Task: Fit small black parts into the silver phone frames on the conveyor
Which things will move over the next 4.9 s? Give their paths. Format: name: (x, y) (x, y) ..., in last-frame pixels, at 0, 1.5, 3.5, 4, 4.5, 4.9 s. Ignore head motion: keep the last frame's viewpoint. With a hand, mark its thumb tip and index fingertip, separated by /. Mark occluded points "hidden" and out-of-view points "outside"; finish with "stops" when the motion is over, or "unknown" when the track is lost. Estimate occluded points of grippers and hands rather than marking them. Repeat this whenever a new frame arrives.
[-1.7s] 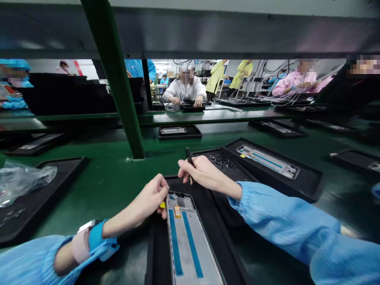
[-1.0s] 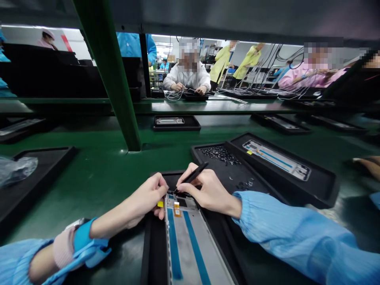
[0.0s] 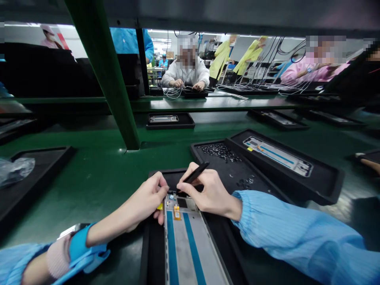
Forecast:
black tweezers: (194, 175) (247, 274) hidden hidden hidden (182, 156)
black tray with silver phone frame: (190, 240) (183, 243) (329, 173) stops
black tray with silver phone frame: (170, 120) (170, 120) (165, 127) (169, 123) (174, 168) (185, 256)
left hand: (172, 184)/(167, 189) (157, 171)/(156, 175) (158, 170)/(159, 173) (158, 168)/(157, 174) (133, 138)/(133, 146) (161, 178)/(157, 183)
right hand: (178, 183)/(182, 189) (238, 272)/outside (186, 124)/(189, 124) (193, 124)/(195, 125) unknown

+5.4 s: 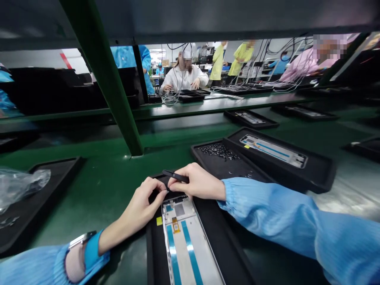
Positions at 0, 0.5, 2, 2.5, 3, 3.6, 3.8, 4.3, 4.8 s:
black tweezers: (177, 177) (175, 183) (177, 190) (175, 195) (170, 207) (175, 193) (175, 191) (175, 193) (175, 196)
left hand: (165, 190)/(164, 194) (166, 191)/(166, 194) (162, 198)/(166, 199) (164, 201)/(169, 202) (165, 203)/(171, 202) (167, 206)/(171, 210) (167, 205)/(171, 209) (169, 203)/(172, 209) (167, 201)/(170, 204)
right hand: (172, 188)/(170, 192) (172, 190)/(173, 195) (178, 197)/(174, 199) (177, 199)/(174, 199) (175, 206)/(174, 203) (177, 200)/(174, 201) (176, 197)/(173, 198) (177, 200)/(173, 200) (176, 202)/(173, 200)

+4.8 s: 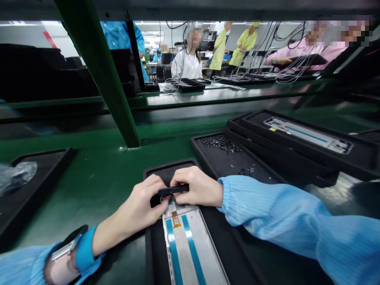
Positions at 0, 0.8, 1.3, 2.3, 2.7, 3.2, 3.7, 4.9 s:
black tweezers: (174, 190) (175, 193) (171, 201) (173, 175) (192, 165) (181, 174) (180, 172) (318, 283)
black tray with silver phone frame: (188, 238) (188, 238) (188, 238) (188, 238) (188, 238) (188, 238) (188, 238) (182, 179)
left hand: (166, 195)/(169, 199) (161, 186)/(165, 191) (162, 187)/(167, 192) (166, 203)/(170, 209) (162, 202)/(170, 205) (162, 198)/(168, 206) (161, 197)/(168, 203) (177, 217)/(173, 222)
right hand: (176, 196)/(172, 193) (177, 196)/(173, 195) (175, 199)/(173, 197) (174, 193)/(174, 193) (172, 161)/(178, 179) (169, 184)/(171, 188) (167, 184)/(171, 188) (299, 284)/outside

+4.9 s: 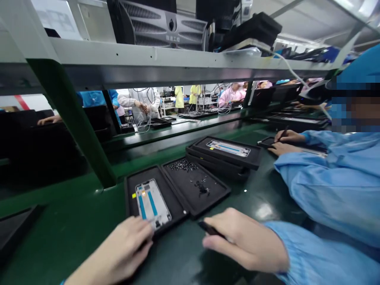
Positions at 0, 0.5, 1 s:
black tweezers: (211, 230) (206, 201) (207, 214)
black tray with silver phone frame: (152, 202) (150, 169) (149, 154)
right hand: (198, 231)/(214, 245) (217, 205)/(207, 199) (228, 226)/(207, 209)

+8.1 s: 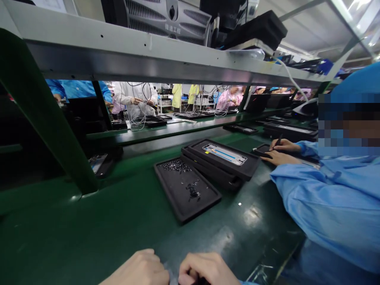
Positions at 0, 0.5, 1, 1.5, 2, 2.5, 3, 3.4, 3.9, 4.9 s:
black tweezers: (201, 282) (197, 284) (196, 284) outside (190, 185) (184, 178) (174, 209) (191, 178) (189, 184) (176, 201)
left hand: outside outside outside outside (173, 283)/outside outside (173, 204)/(171, 208) (172, 205)/(171, 205) (172, 203)/(171, 209) (173, 207)/(173, 213)
right hand: (179, 279)/outside (181, 279)/outside (180, 278)/outside (178, 278)/(181, 284) (193, 192)/(192, 195) (183, 183)/(181, 182) (169, 205)/(164, 205) (190, 184)/(188, 184) (186, 188)/(186, 189) (171, 206)/(173, 208)

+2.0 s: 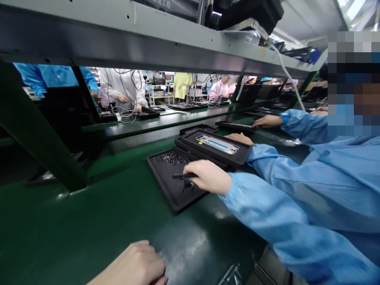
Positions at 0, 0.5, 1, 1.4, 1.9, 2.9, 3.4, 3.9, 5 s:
black tweezers: (184, 176) (179, 169) (168, 201) (185, 169) (183, 175) (171, 193) (173, 187) (173, 185) (192, 164)
left hand: (169, 270)/outside (167, 274)/outside (167, 196)/(165, 199) (167, 197)/(166, 196) (166, 195)/(166, 201) (167, 199)/(168, 204) (169, 199)/(168, 204) (169, 199)/(169, 206) (167, 195)/(168, 202)
right hand: (187, 183)/(186, 185) (177, 174)/(176, 173) (164, 197)/(158, 197) (184, 175)/(182, 176) (180, 179)/(181, 180) (166, 198)/(168, 199) (165, 197)/(167, 200) (165, 197)/(167, 200) (189, 168)/(187, 168)

